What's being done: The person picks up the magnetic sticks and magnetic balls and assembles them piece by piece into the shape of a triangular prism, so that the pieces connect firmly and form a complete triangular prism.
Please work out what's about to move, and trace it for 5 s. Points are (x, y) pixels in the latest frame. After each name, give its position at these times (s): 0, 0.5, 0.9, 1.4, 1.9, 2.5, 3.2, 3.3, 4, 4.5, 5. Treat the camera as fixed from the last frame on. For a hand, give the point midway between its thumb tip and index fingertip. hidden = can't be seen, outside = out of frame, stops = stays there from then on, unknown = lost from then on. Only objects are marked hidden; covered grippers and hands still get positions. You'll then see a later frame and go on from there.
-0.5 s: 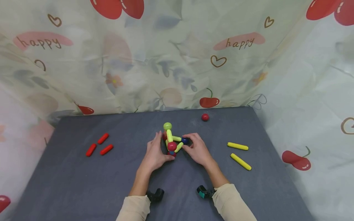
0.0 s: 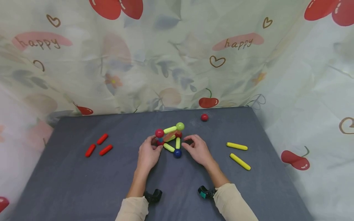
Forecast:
short red magnetic stick: (106, 150) (106, 150) (108, 149) (137, 142) (171, 147) stops
red magnetic ball: (204, 117) (204, 117) (204, 117) (204, 117) (204, 117) (204, 117) (201, 125) (196, 128) (174, 144) stops
left hand: (161, 139) (138, 138) (111, 145) (141, 140) (173, 146) (157, 136) (162, 134) stops
right hand: (183, 140) (181, 134) (180, 134) (177, 134) (174, 132) (183, 126) (196, 123) (193, 126) (172, 144) (169, 149) (173, 147)

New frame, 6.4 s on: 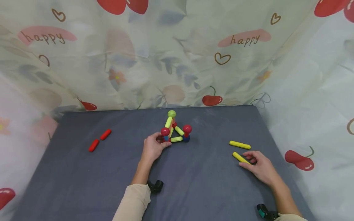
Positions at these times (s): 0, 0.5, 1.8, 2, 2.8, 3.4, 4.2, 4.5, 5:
long yellow magnetic stick: (242, 160) (210, 127) (177, 134) stops
short red magnetic stick: (94, 145) (94, 145) (94, 145) (94, 145) (94, 145) (94, 144) (161, 122) (176, 127) (178, 128)
left hand: (168, 137) (169, 137) (169, 137) (168, 138) (124, 131) (94, 144) (161, 123) (176, 127) (177, 129)
right hand: (238, 157) (208, 128) (176, 131) (180, 131) (182, 135) stops

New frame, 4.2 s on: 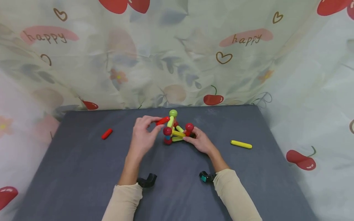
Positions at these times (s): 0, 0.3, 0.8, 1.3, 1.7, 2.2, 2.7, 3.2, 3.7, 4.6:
magnetic stick-and-ball structure: (176, 130) (177, 130) (177, 130) (177, 129) (174, 128) (170, 125) stops
red magnetic ball: (189, 127) (189, 127) (189, 127) (189, 127) (179, 133) (161, 129) stops
long yellow magnetic stick: (179, 133) (179, 133) (179, 133) (178, 134) (170, 132) (165, 129) (165, 128) (165, 128) (165, 128) hidden
short red magnetic stick: (163, 121) (177, 126) (179, 128) (178, 129) (170, 127) (164, 119) stops
long yellow magnetic stick: (241, 144) (241, 144) (241, 144) (241, 144) (241, 144) (241, 144) (239, 144) (199, 117) (173, 111) (170, 129)
left hand: (162, 122) (177, 127) (178, 128) (170, 133) (170, 136) (163, 133) stops
right hand: (183, 135) (183, 135) (183, 134) (184, 135) (179, 144) (210, 138) (235, 143) (200, 120) (173, 115) (170, 129)

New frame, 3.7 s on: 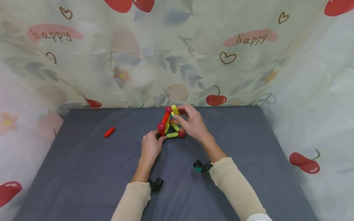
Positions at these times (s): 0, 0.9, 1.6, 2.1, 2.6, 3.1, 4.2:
long yellow magnetic stick: (176, 111) (172, 129) stops
short red magnetic stick: (110, 132) (110, 132) (110, 132) (110, 132) (110, 131) (112, 130) (173, 125)
left hand: (164, 134) (164, 134) (164, 134) (155, 132) (110, 130) (114, 130) (171, 125)
right hand: (175, 114) (172, 128) (179, 128) (179, 133) stops

